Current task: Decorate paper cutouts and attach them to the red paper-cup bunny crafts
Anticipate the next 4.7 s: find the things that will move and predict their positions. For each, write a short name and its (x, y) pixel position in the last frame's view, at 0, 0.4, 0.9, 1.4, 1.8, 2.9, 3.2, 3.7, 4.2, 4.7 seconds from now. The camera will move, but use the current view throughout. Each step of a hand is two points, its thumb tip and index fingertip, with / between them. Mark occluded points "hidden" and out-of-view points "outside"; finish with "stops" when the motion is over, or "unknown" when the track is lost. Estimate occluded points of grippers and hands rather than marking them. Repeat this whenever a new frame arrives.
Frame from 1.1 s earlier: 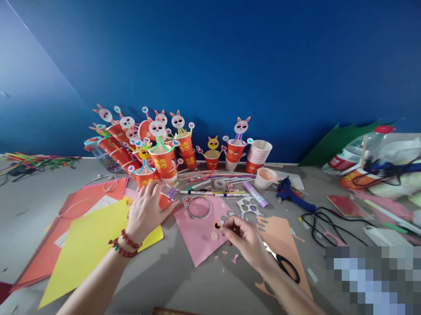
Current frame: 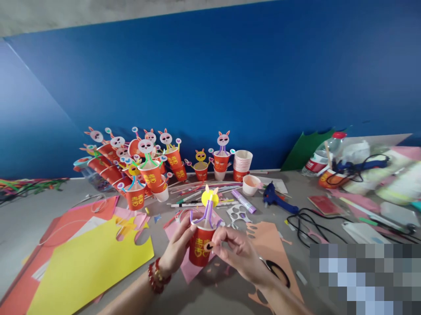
red paper cup with yellow bunny and purple arms: (202, 244) (199, 249) (192, 260) (188, 259) (186, 258) (184, 255) (185, 256) (186, 257) (184, 258) (182, 256)
small peach paper circle with dark heart: (209, 247) (207, 243) (197, 229) (187, 219) (186, 213) (182, 217) (183, 218) (183, 218) (180, 219) (175, 217)
left hand: (195, 225)/(201, 214) (188, 224)/(196, 219) (189, 227)/(199, 232) (186, 226)/(195, 228) (184, 224)/(192, 228) (182, 223)/(190, 219) (183, 223)/(190, 221) (184, 224)/(191, 222) (181, 222)/(189, 225) (177, 219)/(186, 226)
right hand: (215, 244)/(218, 250) (211, 240)/(214, 246) (202, 228)/(204, 234) (189, 217)/(191, 216) (189, 211)/(190, 211) (187, 215)/(189, 217) (186, 216)/(190, 218) (188, 216)/(190, 217) (186, 215)/(188, 218) (199, 205)/(198, 194)

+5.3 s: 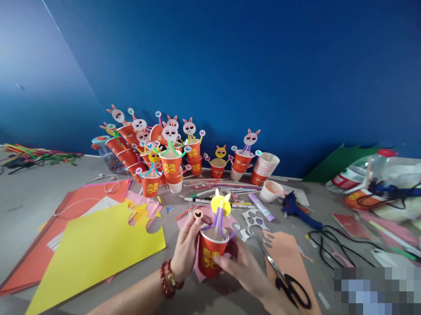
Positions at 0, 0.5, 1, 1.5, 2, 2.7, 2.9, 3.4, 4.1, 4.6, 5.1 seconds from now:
red paper cup with yellow bunny and purple arms: (212, 255) (212, 254) (216, 258) (223, 258) (223, 259) (215, 257) (212, 256) (211, 257) (210, 255) stops
small peach paper circle with dark heart: (198, 214) (198, 217) (202, 236) (209, 266) (210, 269) (204, 235) (199, 221) (198, 221) (198, 221) (198, 219) (200, 217)
left hand: (200, 218)/(208, 220) (201, 229)/(200, 222) (202, 236)/(216, 236) (212, 270)/(226, 254) (213, 275)/(227, 256) (203, 235)/(215, 237) (201, 225)/(208, 224) (200, 220)/(207, 226) (200, 221)/(207, 224) (201, 221)/(206, 226) (207, 226)/(210, 217)
right hand: (214, 252)/(211, 233) (214, 257)/(213, 235) (215, 267)/(215, 234) (223, 261)/(223, 233) (222, 261)/(223, 233) unknown

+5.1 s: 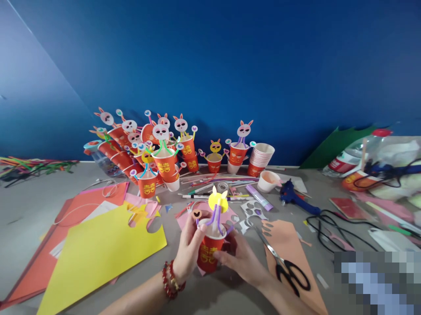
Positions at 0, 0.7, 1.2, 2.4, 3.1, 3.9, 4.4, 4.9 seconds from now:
red paper cup with yellow bunny and purple arms: (210, 249) (214, 242) (214, 239) (212, 267) (210, 259) (203, 259) (205, 260) (211, 263)
small peach paper circle with dark heart: (197, 214) (201, 208) (207, 201) (236, 228) (237, 223) (238, 240) (236, 237) (238, 230)
left hand: (204, 222)/(207, 213) (215, 232)/(208, 209) (207, 227)/(207, 208) (195, 230)/(228, 232) (193, 227)/(224, 244) (191, 220)/(229, 242) (196, 223)/(228, 242) (201, 228)/(230, 243)
right hand: (215, 253)/(212, 233) (218, 247)/(216, 227) (219, 243)/(221, 221) (241, 224)/(242, 229) (242, 220)/(243, 226) (241, 233)/(237, 229) (243, 235)/(244, 235) (242, 226)/(245, 229)

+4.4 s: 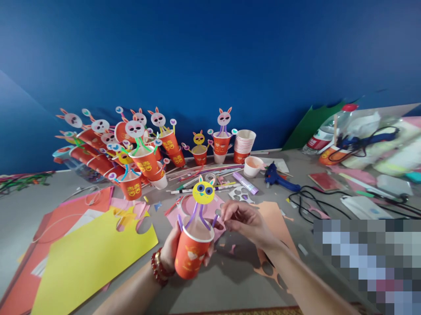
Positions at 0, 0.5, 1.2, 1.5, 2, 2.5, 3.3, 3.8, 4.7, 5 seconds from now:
red paper cup with yellow bunny and purple arms: (192, 252) (199, 253) (200, 250) (198, 250) (197, 249) (200, 252) (199, 253) (200, 254) (197, 249) (190, 233)
small peach paper circle with dark heart: (220, 225) (223, 218) (223, 216) (223, 217) (221, 214) (224, 214) (223, 215) (222, 215) (221, 213) (203, 196)
left hand: (181, 218)/(214, 231) (187, 222)/(217, 232) (189, 218)/(218, 234) (187, 215)/(218, 233) (186, 215)/(217, 234) (186, 217)/(216, 239) (186, 218)/(216, 242) (185, 218)/(218, 238) (178, 215)/(214, 227) (175, 214)/(200, 215)
right hand: (226, 222)/(228, 222) (225, 214)/(230, 216) (223, 214)/(230, 216) (222, 214)/(229, 216) (221, 211)/(224, 211) (219, 216)/(225, 220) (218, 217)/(226, 220) (219, 215)/(225, 221) (223, 210)/(219, 215) (214, 226)/(212, 228)

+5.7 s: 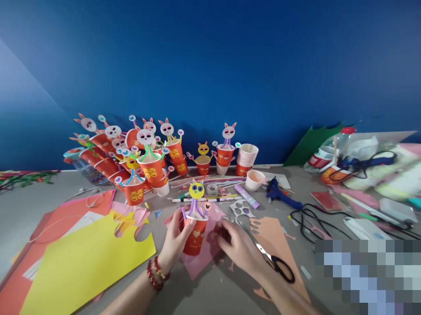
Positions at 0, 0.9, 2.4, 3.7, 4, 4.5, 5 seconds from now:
red paper cup with yellow bunny and purple arms: (195, 234) (204, 237) (207, 226) stops
small peach paper circle with dark heart: (207, 207) (212, 215) stops
small peach paper circle with dark heart: hidden (218, 227) (210, 239) (211, 240) (211, 240) (211, 243) (207, 241)
left hand: (194, 218)/(191, 207) (195, 224)/(190, 206) (204, 246)/(210, 250) (205, 249)/(212, 252) (205, 247)/(211, 253) (204, 242)/(207, 250) (201, 237)/(204, 248)
right hand: (217, 235)/(217, 237) (219, 223)/(220, 223) (217, 244)/(212, 245) (217, 245)/(212, 247) (220, 245)/(214, 248) (225, 241)/(222, 245) (230, 221)/(232, 227)

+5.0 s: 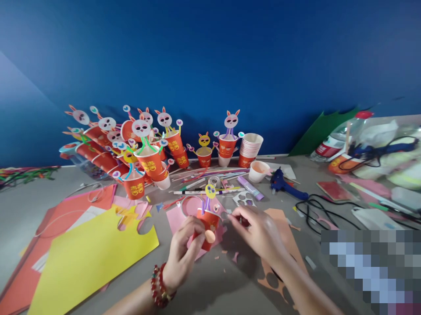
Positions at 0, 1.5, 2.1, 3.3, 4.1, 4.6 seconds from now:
red paper cup with yellow bunny and purple arms: (208, 227) (208, 227) (209, 230) (209, 266) (199, 263) (201, 262)
small peach paper circle with dark heart: (216, 208) (216, 208) (217, 209) (238, 236) (233, 241) (233, 240)
small peach paper circle with dark heart: (210, 236) (213, 235) (229, 213) (213, 218) (204, 217) (205, 218)
left hand: (203, 232)/(207, 243) (206, 236)/(209, 242) (210, 227)/(199, 203) (208, 229)/(210, 227) (204, 224)/(207, 224) (204, 225)/(207, 224)
right hand: (233, 214)/(235, 221) (217, 232)/(218, 231) (234, 211)/(233, 218) (215, 213)/(218, 220) (206, 211)/(212, 216) (206, 213)/(212, 218)

